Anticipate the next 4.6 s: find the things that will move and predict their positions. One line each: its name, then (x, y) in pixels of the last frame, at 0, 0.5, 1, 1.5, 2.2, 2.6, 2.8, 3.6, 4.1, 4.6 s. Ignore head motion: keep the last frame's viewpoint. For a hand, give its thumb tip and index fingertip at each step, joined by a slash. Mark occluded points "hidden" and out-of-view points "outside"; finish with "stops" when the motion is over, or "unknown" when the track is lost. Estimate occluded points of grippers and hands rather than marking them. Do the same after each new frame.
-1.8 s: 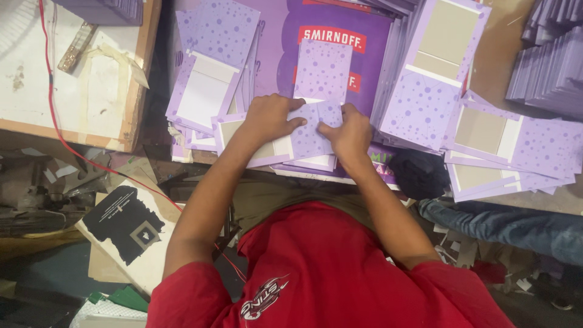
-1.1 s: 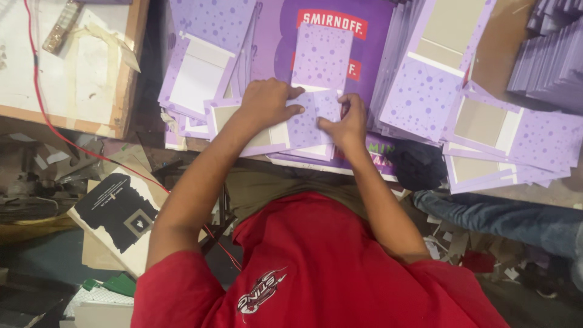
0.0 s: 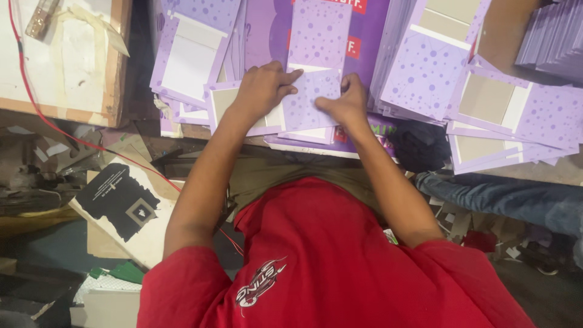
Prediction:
purple dotted card with grey panel: (273, 104) (272, 107) (271, 104) (269, 107) (270, 103) (267, 93) (265, 100) (281, 99) (269, 99) (270, 101)
left hand: (296, 94)/(301, 75) (295, 93)/(299, 75) (295, 92)/(299, 75) (292, 94)/(296, 76) (291, 88)/(291, 76) (292, 81)/(293, 70) (282, 90)/(279, 72) (282, 86)/(278, 77) (262, 130)/(262, 128) (268, 120)/(267, 122)
right hand: (318, 103)/(341, 88) (316, 126)/(337, 105) (315, 97)/(342, 73) (315, 121)/(337, 102) (311, 74)/(332, 62) (311, 81)/(329, 60) (295, 98)/(298, 77) (285, 102)/(287, 91) (283, 100)/(282, 87) (281, 89)/(290, 86)

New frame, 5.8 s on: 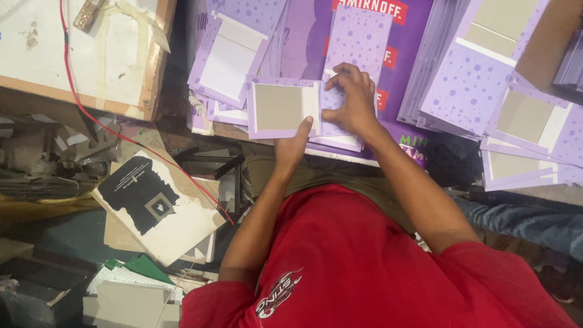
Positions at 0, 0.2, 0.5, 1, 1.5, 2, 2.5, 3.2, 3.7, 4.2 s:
purple dotted card with grey panel: (312, 109) (310, 108) (313, 108) (313, 107) (311, 104) (311, 107) (310, 105) (322, 107) (330, 106) (327, 105)
left hand: (309, 119)/(301, 110) (307, 117)/(299, 109) (309, 121)/(300, 110) (310, 118)/(303, 109) (304, 114)/(299, 109) (299, 116)/(299, 114) (302, 116)/(307, 119) (313, 129)/(314, 142) (317, 124)/(317, 127) (317, 126)/(314, 123)
right hand: (326, 116)/(330, 90) (326, 114)/(329, 91) (326, 106)/(331, 89) (325, 124)/(326, 82) (329, 128)/(325, 74) (328, 133)/(321, 77) (324, 132)/(321, 76) (329, 86)/(330, 78) (340, 100)/(338, 91) (339, 99)/(335, 93)

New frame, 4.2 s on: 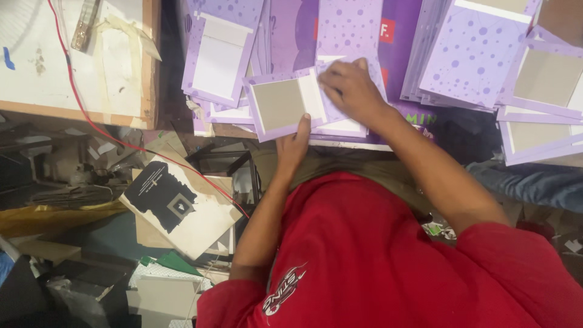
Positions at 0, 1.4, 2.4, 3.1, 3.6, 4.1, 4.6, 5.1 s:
purple dotted card with grey panel: (314, 98) (326, 84) (330, 81) (333, 84) (324, 85) (342, 87) (317, 92) (340, 118)
left hand: (307, 120)/(306, 118) (307, 83)/(309, 86) (308, 80)/(311, 85) (316, 86)/(313, 92) (307, 87)/(307, 94) (326, 115)/(321, 114) (298, 106)/(308, 113) (320, 135)/(314, 125)
right hand: (325, 91)/(320, 86) (332, 121)/(324, 112) (324, 127)/(320, 108) (325, 124)/(322, 111) (334, 99)/(337, 79) (344, 80)/(349, 63) (353, 90)/(349, 79) (351, 99)/(344, 102)

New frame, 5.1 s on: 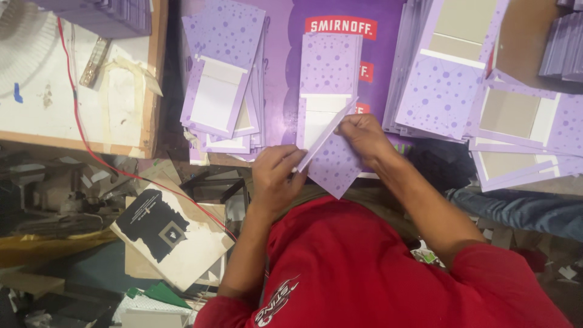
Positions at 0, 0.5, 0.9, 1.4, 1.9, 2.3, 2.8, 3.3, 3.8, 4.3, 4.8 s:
purple dotted card with grey panel: (325, 146) (291, 155) (223, 75) stops
purple dotted card with white panel: (326, 98) (326, 98) (326, 98) (325, 101) (305, 123) (291, 140) (289, 146) (293, 141) (299, 132) (302, 143) (301, 143)
left hand: (306, 163)/(300, 154) (238, 170)/(235, 155) (195, 116)/(176, 109) (317, 120)/(300, 106) (282, 126)/(281, 107) (282, 130)/(284, 113) (327, 128)/(308, 116) (326, 121)/(310, 101) (323, 119)/(306, 95) (314, 119)/(301, 111) (301, 122)/(288, 98)
right hand: (336, 127)/(330, 130) (310, 141)/(310, 126) (323, 126)/(359, 84) (339, 127)/(351, 109) (349, 124)/(360, 106) (342, 119)/(347, 106) (333, 124)/(343, 115) (345, 138)/(347, 128) (347, 123)/(352, 110) (328, 143)/(327, 123) (349, 139)/(359, 125)

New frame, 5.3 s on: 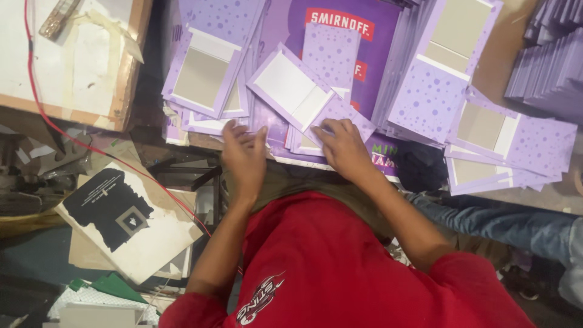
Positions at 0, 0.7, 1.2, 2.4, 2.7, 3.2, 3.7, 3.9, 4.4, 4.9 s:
left hand: (267, 131)/(238, 119) (291, 104)/(288, 98) (289, 104)/(285, 95) (279, 100)/(274, 93) (295, 117)/(287, 108) (292, 117)/(285, 108) (290, 114)/(287, 106) (290, 115)/(288, 108) (295, 118)/(290, 115) (289, 117)/(284, 115)
right hand: (326, 146)/(314, 129) (316, 141)/(310, 125) (339, 107)/(338, 89) (328, 117)/(325, 98) (327, 118)/(325, 98) (314, 140)/(307, 125) (307, 144)/(298, 128) (307, 146)/(297, 131) (304, 148)/(296, 134) (317, 126)/(314, 112)

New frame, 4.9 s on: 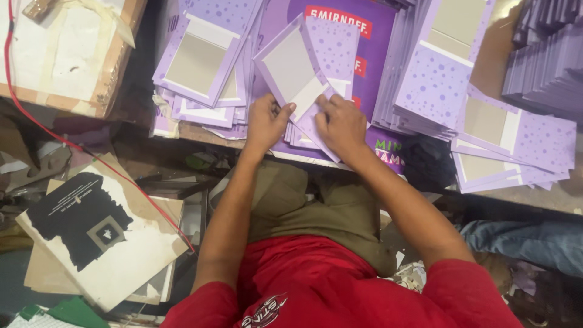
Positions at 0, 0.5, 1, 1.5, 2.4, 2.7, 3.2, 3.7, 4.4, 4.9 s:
purple dotted card with white panel: (308, 94) (310, 98) (311, 109) (290, 126) (290, 139) (211, 32) (234, 29) stops
purple dotted card with grey panel: (328, 84) (328, 84) (328, 84) (328, 84) (328, 84) (328, 84) (322, 93) (331, 88) (290, 119) (274, 132)
left hand: (292, 107)/(287, 107) (292, 107)/(285, 107) (293, 121)/(287, 118) (275, 145)/(269, 142) (226, 151)/(216, 127) (185, 74)/(158, 64) (311, 109)/(291, 92) (306, 98)/(290, 82) (290, 109)/(298, 83) (323, 147)/(309, 95)
right hand: (321, 116)/(318, 101) (325, 104)/(327, 91) (326, 104)/(331, 93) (332, 134)/(335, 124) (361, 122)/(341, 112) (326, 124)/(355, 99) (334, 126)/(343, 117) (349, 126)/(357, 120) (343, 124)/(353, 111) (317, 102)/(336, 91)

